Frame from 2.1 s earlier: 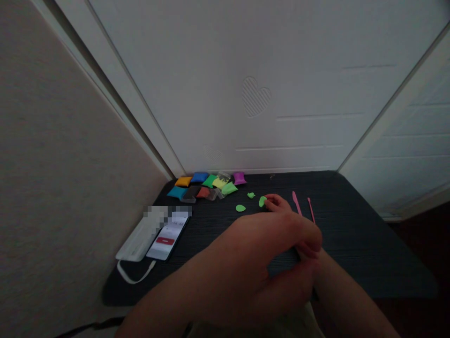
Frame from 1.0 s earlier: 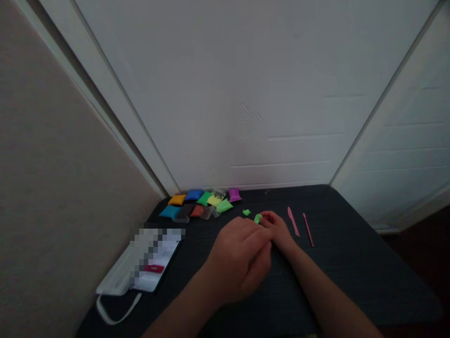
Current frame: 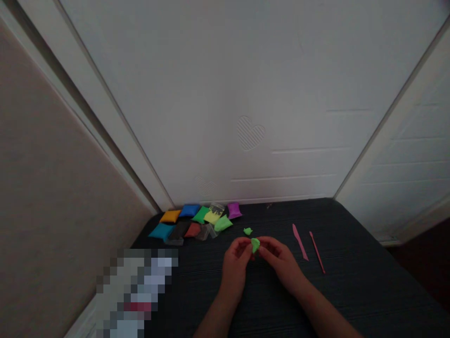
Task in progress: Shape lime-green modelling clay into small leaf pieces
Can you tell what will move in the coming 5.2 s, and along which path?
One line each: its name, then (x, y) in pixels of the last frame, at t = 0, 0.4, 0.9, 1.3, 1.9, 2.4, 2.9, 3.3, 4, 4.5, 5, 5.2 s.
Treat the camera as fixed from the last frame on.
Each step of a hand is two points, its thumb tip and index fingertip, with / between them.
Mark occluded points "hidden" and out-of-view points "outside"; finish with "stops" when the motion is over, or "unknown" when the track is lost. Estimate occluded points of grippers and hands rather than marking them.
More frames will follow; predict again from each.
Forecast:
left hand: (253, 245)/(253, 242) (257, 247)/(256, 245) (257, 248)/(255, 246) (257, 248)/(256, 247) (255, 248)/(253, 244) (256, 249)/(254, 244) (254, 248)/(253, 244) (255, 248)/(255, 244) (257, 249)/(257, 245) (254, 247)/(256, 244) (256, 251)/(255, 246) (258, 253)/(256, 247)

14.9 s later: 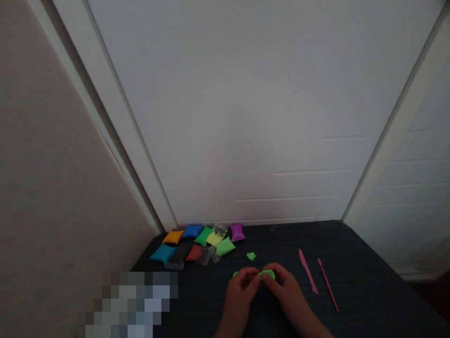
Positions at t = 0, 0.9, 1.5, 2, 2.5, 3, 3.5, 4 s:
right hand: (264, 275)/(263, 278) (268, 272)/(266, 275) (266, 272)/(267, 275) (266, 278)/(264, 274) (268, 275)/(265, 270) (268, 275)/(266, 273) (266, 277)/(265, 269) (267, 275)/(264, 276)

